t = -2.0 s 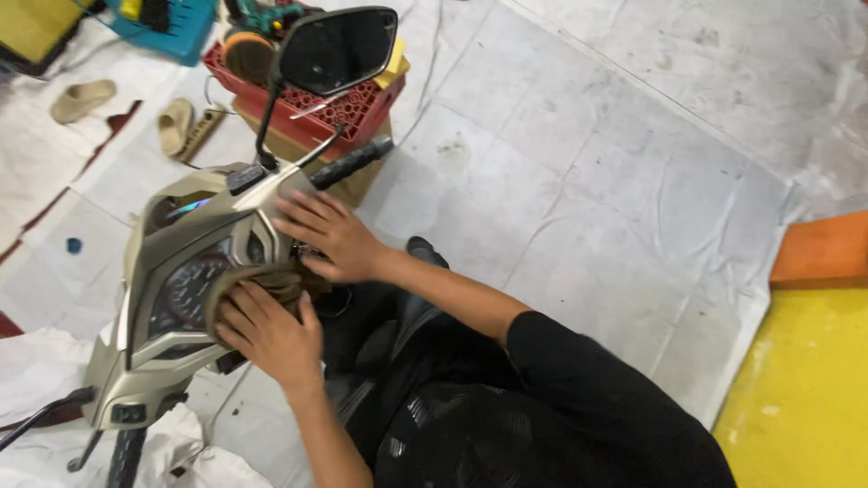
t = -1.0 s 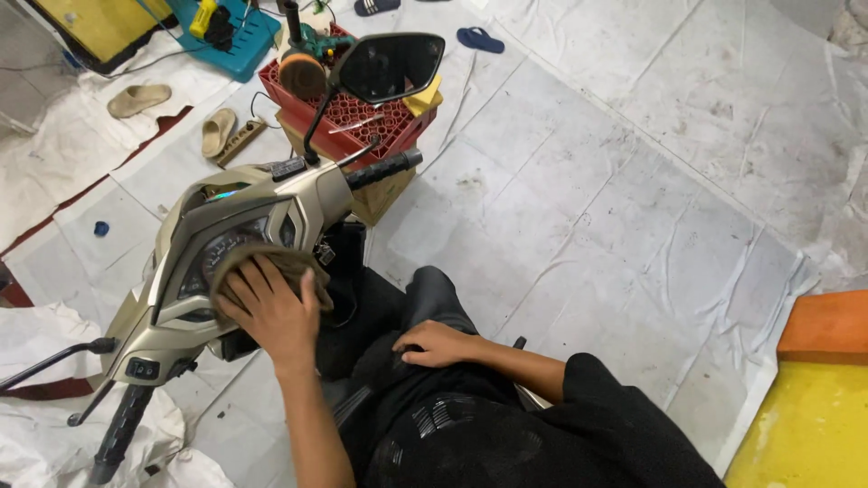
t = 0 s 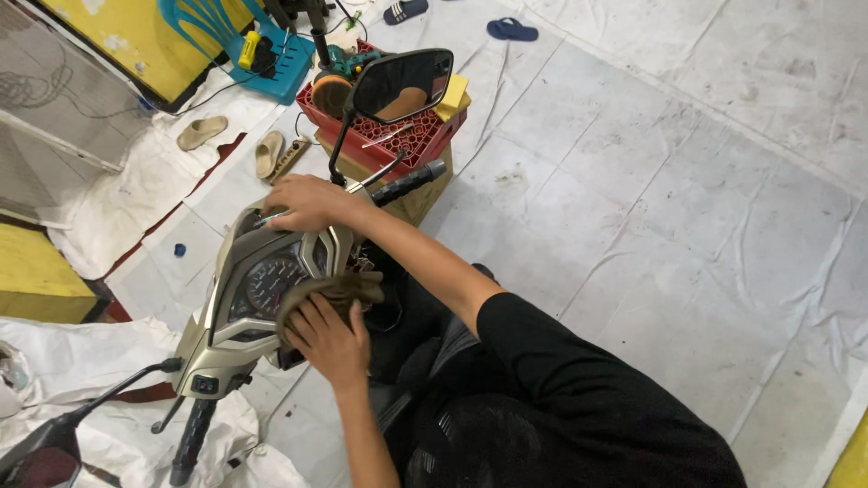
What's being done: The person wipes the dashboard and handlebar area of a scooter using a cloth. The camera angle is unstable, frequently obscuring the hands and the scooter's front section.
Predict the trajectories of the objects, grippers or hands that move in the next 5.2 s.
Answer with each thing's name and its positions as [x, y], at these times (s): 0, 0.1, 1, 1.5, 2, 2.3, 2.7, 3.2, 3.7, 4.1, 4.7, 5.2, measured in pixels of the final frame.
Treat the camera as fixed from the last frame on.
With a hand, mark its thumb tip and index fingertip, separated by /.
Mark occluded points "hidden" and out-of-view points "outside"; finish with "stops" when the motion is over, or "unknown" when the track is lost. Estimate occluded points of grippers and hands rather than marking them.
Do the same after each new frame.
olive-brown cloth: [325, 301] [321, 309] [311, 294] [328, 310] [315, 292] [305, 297] [328, 313] [309, 291] [308, 286] [328, 302] [313, 302] [298, 281]
left hand: [358, 300]/[315, 294] [359, 310]/[319, 307] [340, 282]/[298, 283] [364, 303]/[326, 296] [353, 292]/[307, 283] [341, 297]/[300, 286] [364, 320]/[328, 308] [335, 293]/[292, 289] [331, 282]/[283, 275] [366, 307]/[324, 295] [345, 303]/[301, 300] [311, 269]/[266, 263]
right hand: [268, 226]/[270, 217] [268, 226]/[267, 211] [283, 211]/[287, 205] [297, 223]/[287, 197] outside [321, 359]/[328, 358] [271, 237]/[280, 227] [282, 227]/[281, 216] [281, 214]/[289, 215] stops

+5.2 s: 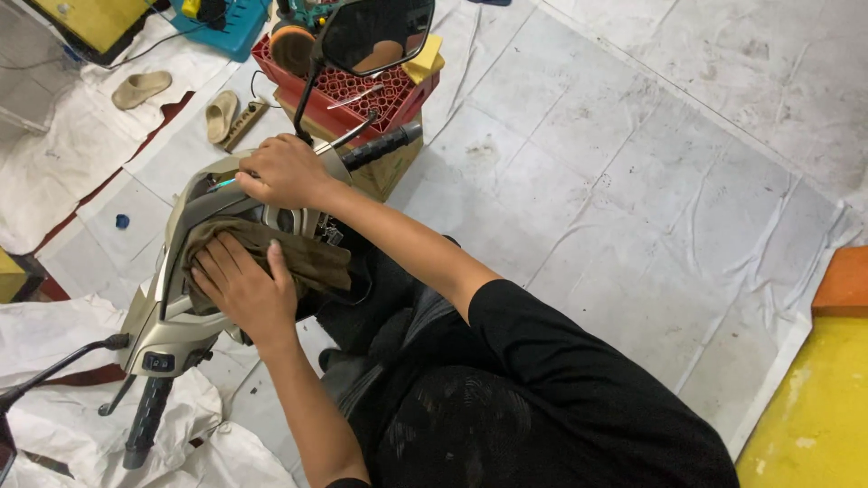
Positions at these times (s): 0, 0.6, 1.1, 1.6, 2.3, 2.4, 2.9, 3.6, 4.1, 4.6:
olive-brown cloth: [263, 255] [276, 264] [306, 277] [285, 268] [279, 273] [283, 281] [265, 264] [271, 262] [287, 280] [305, 286]
left hand: [276, 242]/[225, 236] [310, 258]/[255, 251] [345, 285]/[298, 269] [319, 262]/[269, 252] [306, 265]/[263, 258] [315, 276]/[280, 271] [278, 254]/[233, 238] [289, 246]/[244, 231] [330, 277]/[292, 261] [342, 295]/[308, 270]
right hand: [239, 177]/[249, 176] [240, 181]/[261, 185] [238, 173]/[254, 174] [242, 180]/[258, 185] [247, 182]/[258, 179] [247, 184]/[254, 178] [238, 177]/[255, 180] [238, 171]/[254, 175] [245, 181]/[253, 180] [268, 197]/[270, 192]

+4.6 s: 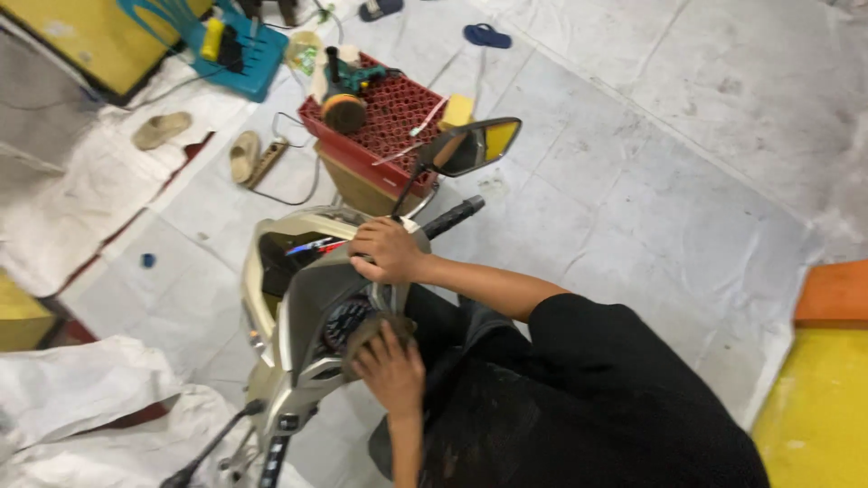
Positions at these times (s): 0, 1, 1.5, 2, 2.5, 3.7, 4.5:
olive-brown cloth: [377, 338] [370, 334] [364, 326] [353, 324] [385, 331] [355, 327] [353, 338]
left hand: [410, 342]/[382, 322] [397, 328]/[360, 318] [386, 316]/[340, 306] [388, 317]/[348, 309] [420, 328]/[381, 323] [367, 322]/[329, 313] [383, 335]/[349, 323]
right hand: [355, 260]/[354, 254] [347, 256]/[349, 253] [344, 275]/[341, 257] [344, 269]/[341, 251] [347, 258]/[340, 241] [353, 262]/[344, 246] [350, 264]/[338, 252]

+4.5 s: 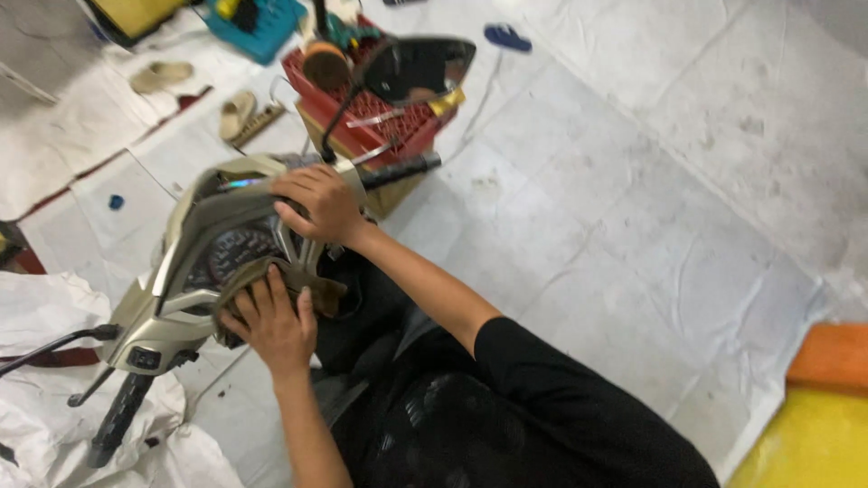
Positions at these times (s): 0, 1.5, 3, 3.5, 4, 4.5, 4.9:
olive-brown cloth: [274, 285] [289, 287] [302, 297] [300, 275] [324, 283] [308, 284] [301, 285]
left hand: [308, 289]/[272, 268] [325, 287]/[282, 274] [326, 285]/[283, 269] [307, 258]/[258, 243] [350, 289]/[313, 271] [343, 290]/[304, 271] [319, 279]/[274, 259]
right hand: [275, 202]/[268, 190] [290, 200]/[285, 184] [306, 213]/[300, 197] [309, 208]/[302, 194] [310, 202]/[305, 186] [304, 206]/[299, 191] [306, 212]/[300, 196]

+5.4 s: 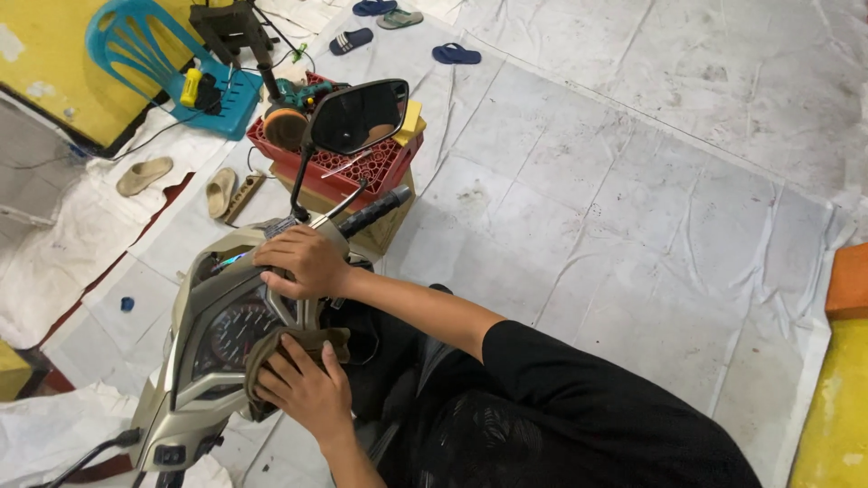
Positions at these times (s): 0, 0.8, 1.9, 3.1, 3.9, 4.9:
olive-brown cloth: [292, 352] [284, 359] [290, 359] [300, 369] [282, 356] [300, 368]
left hand: [326, 347]/[284, 338] [294, 348]/[248, 345] [315, 350]/[274, 340] [330, 369]/[302, 359] [301, 347]/[255, 341] [347, 355]/[305, 350]
right hand: [265, 274]/[256, 261] [278, 279]/[270, 267] [280, 282]/[272, 269] [268, 285]/[261, 272] [273, 285]/[264, 272] [268, 291]/[262, 279]

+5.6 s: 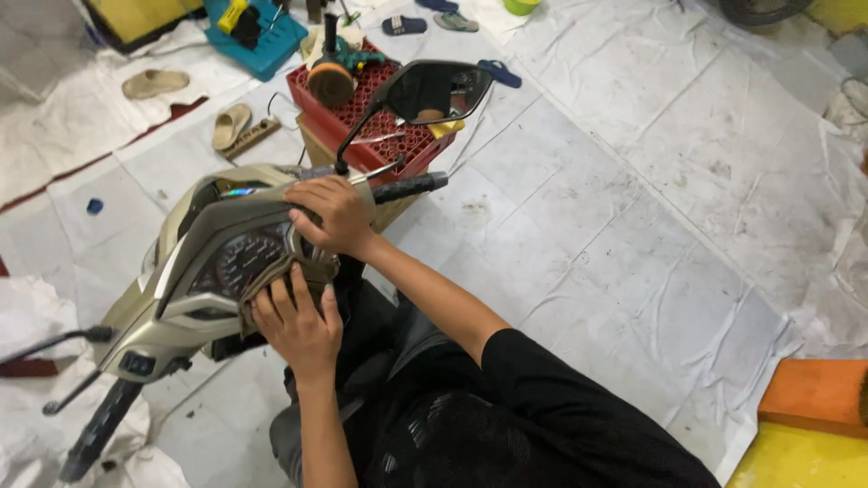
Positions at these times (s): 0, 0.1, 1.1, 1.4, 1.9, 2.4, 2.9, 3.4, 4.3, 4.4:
olive-brown cloth: [287, 282] [287, 280] [295, 272] [291, 276] [294, 293] [296, 279] [291, 268] [295, 283] [282, 291] [278, 304]
left hand: [335, 289]/[298, 268] [330, 283]/[296, 262] [316, 266]/[289, 249] [335, 279]/[301, 260] [339, 295]/[308, 278] [307, 278]/[288, 259] [292, 270]/[266, 246] [324, 279]/[289, 260] [298, 289]/[261, 270] [308, 308]/[275, 291]

